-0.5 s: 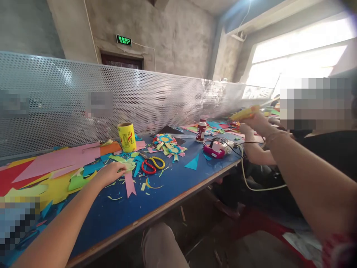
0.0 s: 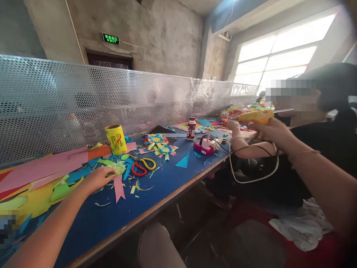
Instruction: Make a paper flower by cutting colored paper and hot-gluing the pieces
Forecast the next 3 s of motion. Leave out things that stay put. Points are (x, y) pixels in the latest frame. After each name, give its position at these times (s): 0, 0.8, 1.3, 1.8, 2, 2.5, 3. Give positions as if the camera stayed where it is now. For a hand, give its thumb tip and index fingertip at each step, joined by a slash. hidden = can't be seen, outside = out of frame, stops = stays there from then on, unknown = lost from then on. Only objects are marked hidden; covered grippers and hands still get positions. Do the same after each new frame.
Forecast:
yellow hot glue gun: (202, 118) (127, 138) (128, 159) (124, 163) stops
left hand: (116, 175)/(116, 176) (112, 175)/(113, 176) (109, 175)/(110, 178) stops

